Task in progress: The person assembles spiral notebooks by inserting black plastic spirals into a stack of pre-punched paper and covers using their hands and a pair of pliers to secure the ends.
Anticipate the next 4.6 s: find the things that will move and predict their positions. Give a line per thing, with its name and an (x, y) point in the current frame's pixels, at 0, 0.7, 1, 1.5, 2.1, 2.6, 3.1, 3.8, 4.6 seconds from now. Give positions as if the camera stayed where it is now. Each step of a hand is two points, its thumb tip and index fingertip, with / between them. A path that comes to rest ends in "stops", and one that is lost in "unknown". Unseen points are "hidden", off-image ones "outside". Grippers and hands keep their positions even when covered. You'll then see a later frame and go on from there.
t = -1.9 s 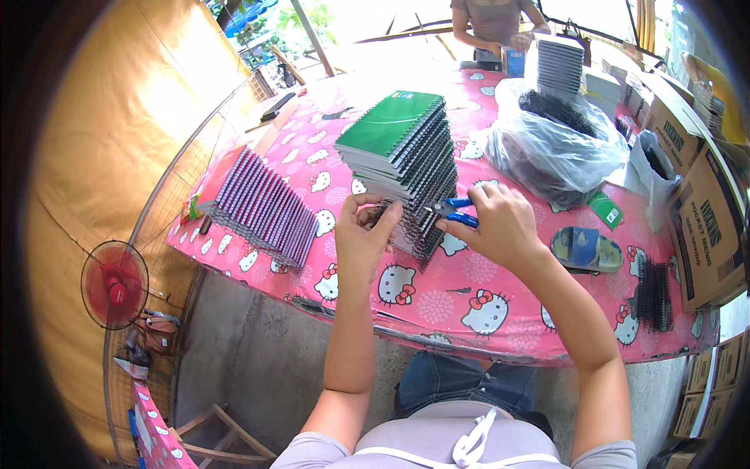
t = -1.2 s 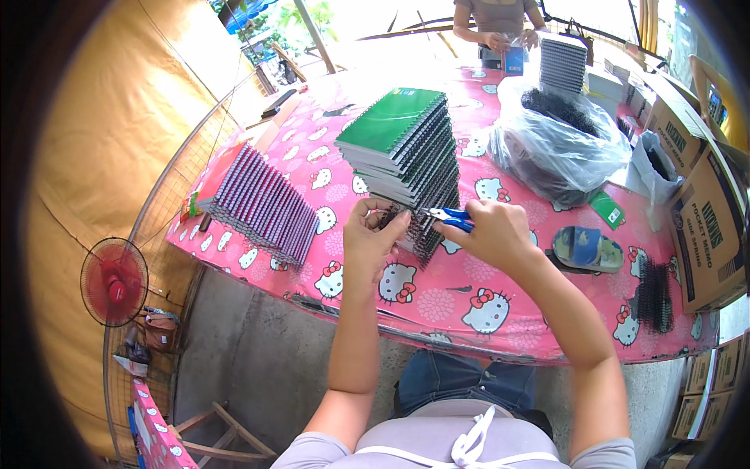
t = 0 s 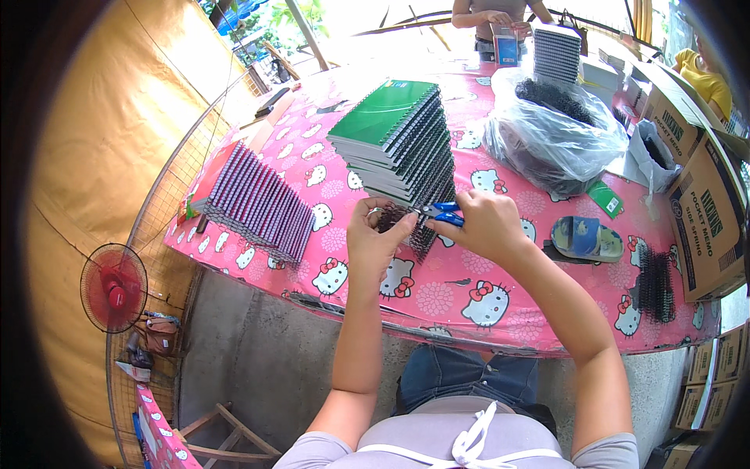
blue-handled cutting pliers: (443, 212) (450, 218) (449, 231) (456, 227) (446, 234) (452, 242) (447, 229) (452, 239) (450, 246)
bunch of black spiral offcuts: (390, 218) (387, 225) (381, 229) (382, 231) (395, 234) (398, 239) (401, 238) (391, 242) (394, 247)
left hand: (411, 213)/(389, 201) (406, 221)/(387, 211) (406, 223)/(386, 216) (406, 227)/(388, 219) (415, 230)/(396, 221) (418, 238)/(397, 226) (420, 235)/(398, 224) (412, 241)/(392, 231) (418, 247)/(395, 235)
right hand: (432, 226)/(464, 206) (440, 232)/(472, 210) (441, 241)/(473, 229) (449, 240)/(477, 222) (442, 249)/(467, 234) (448, 253)/(471, 241) (441, 243)/(465, 222) (447, 251)/(474, 238) (446, 258)/(471, 247)

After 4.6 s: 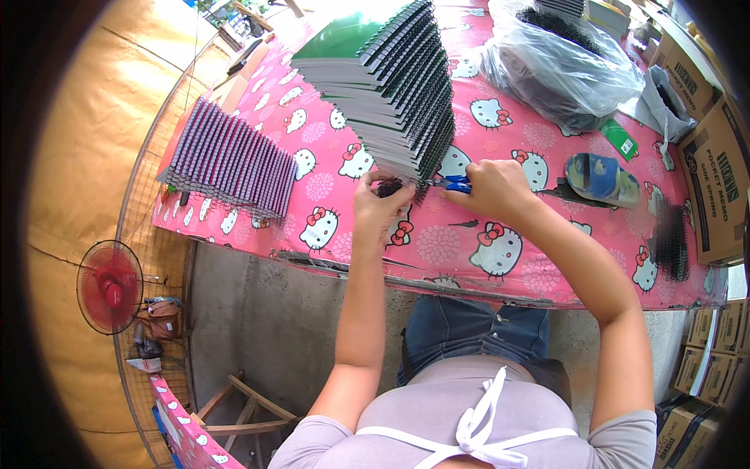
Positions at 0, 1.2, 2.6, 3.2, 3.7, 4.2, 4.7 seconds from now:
blue-handled cutting pliers: (454, 183) (453, 188) (549, 152) (543, 158) (500, 188) (510, 187) (515, 181)
bunch of black spiral offcuts: (389, 188) (408, 198) (495, 114) hidden hidden hidden hidden
left hand: (416, 185)/(389, 174) (420, 194)/(402, 186) (492, 87)/(499, 97) (525, 166)/(499, 130) (501, 205)/(489, 169) (504, 196)/(490, 162) (508, 191)/(491, 158)
right hand: (450, 198)/(478, 184) (451, 208)/(476, 193) (564, 131)/(529, 147) (539, 141)/(521, 153) (489, 195)/(497, 184) (486, 195)/(498, 178) (496, 194)/(505, 184)

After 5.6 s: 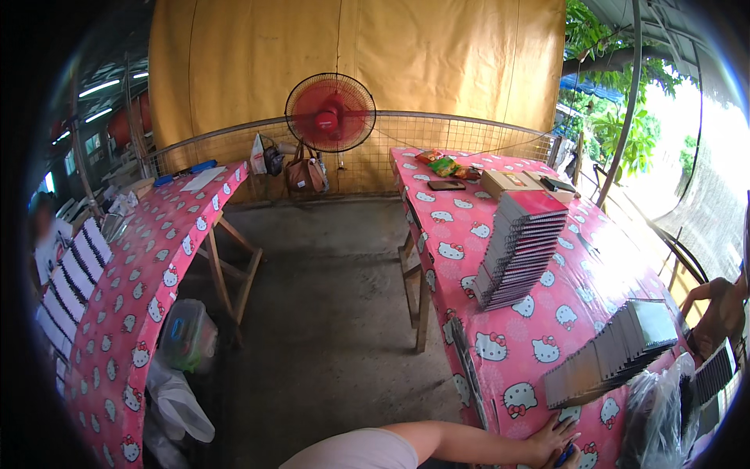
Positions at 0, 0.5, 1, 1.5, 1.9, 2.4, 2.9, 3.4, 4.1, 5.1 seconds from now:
blue-handled cutting pliers: (564, 455) (564, 455) (564, 455) (570, 461) (581, 458) (627, 391) (620, 379) (617, 382) (623, 383) (610, 395)
left hand: (548, 457)/(572, 434) (551, 457)/(575, 431) (553, 458)/(576, 432) (550, 462)/(571, 439) (687, 379)/(694, 355) (659, 348)/(668, 346) (655, 367)/(645, 361) (664, 363)/(643, 360) (667, 367)/(639, 356) (663, 371)/(635, 357)
right hand: (557, 445)/(569, 441) (555, 447)/(565, 443) (554, 448)/(565, 445) (560, 452)/(572, 452) (574, 455)/(582, 454) (612, 398)/(639, 389) (618, 387)/(619, 382) (626, 383)/(616, 385) (612, 389)/(638, 380) (625, 389)/(603, 397)

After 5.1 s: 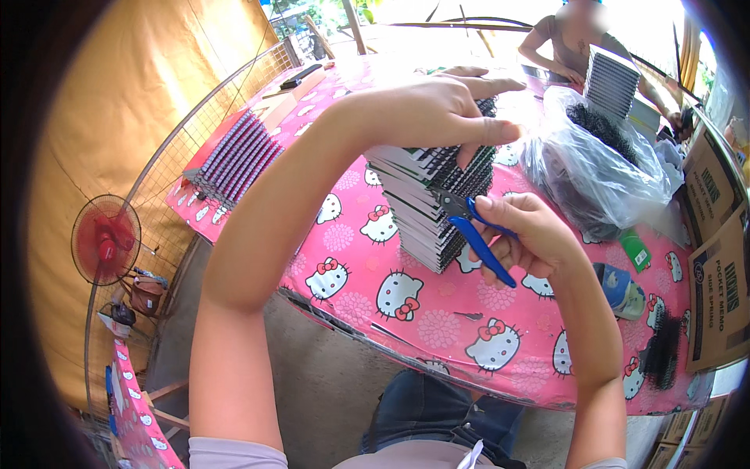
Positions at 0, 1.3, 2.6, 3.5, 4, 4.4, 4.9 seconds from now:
blue-handled cutting pliers: (471, 225) (477, 213) (466, 234) (469, 233) (477, 240) (475, 242) (466, 251)
left hand: (514, 139)/(458, 155) (484, 139)/(449, 150) (478, 135)/(454, 144) (479, 128)/(459, 144) (457, 121)/(445, 136) (449, 116)/(438, 132) (454, 114)/(437, 133)
right hand: (479, 205)/(469, 230) (468, 228)/(491, 201) (473, 222)/(470, 234) (470, 245)/(488, 220) (474, 253)/(492, 222) (470, 257)/(484, 234) (463, 242)/(471, 251)

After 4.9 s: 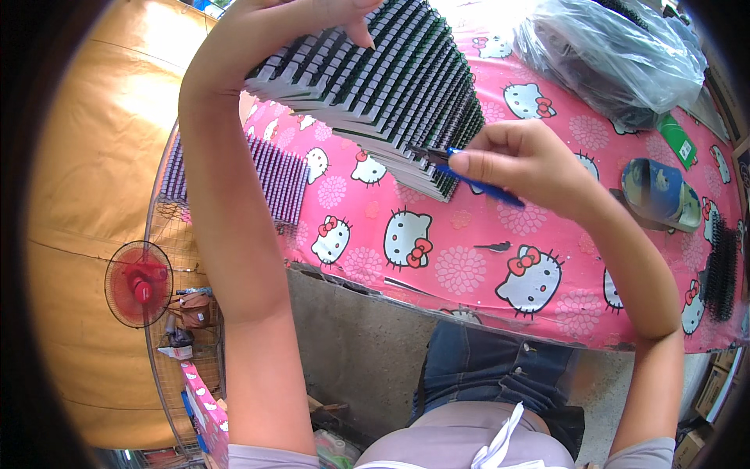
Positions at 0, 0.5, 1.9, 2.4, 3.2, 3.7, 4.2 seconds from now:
blue-handled cutting pliers: (465, 171) (466, 172) (481, 172) (478, 186) (481, 177) (483, 192) (485, 175)
left hand: (357, 1)/(355, 35) (357, 3)/(357, 34) (345, 1)/(346, 32) (366, 3)/(361, 36) outside/(316, 25) outside/(374, 32) outside/(362, 32)
right hand: (454, 161)/(474, 169) (461, 161)/(477, 170) (476, 187)/(487, 156) (468, 174)/(490, 181) (477, 191)/(492, 150) (471, 175)/(489, 191) (489, 193)/(495, 158)

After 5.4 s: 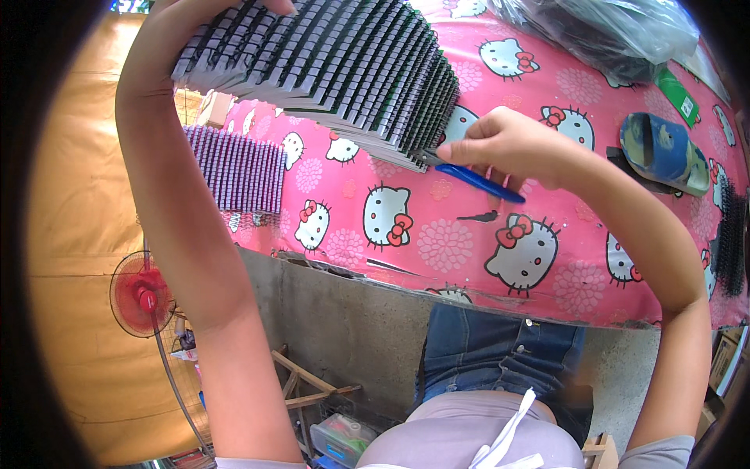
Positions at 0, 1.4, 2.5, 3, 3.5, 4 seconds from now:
blue-handled cutting pliers: (466, 174) (448, 155) (472, 176) (461, 159) (459, 161) (449, 165)
left hand: outside/(284, 8) outside outside outside outside outside/(274, 6)
right hand: (444, 162)/(471, 159) (452, 166)/(487, 157) (458, 171)/(482, 164) (465, 173)/(471, 139) (465, 171)/(478, 147) (462, 175)/(482, 161)

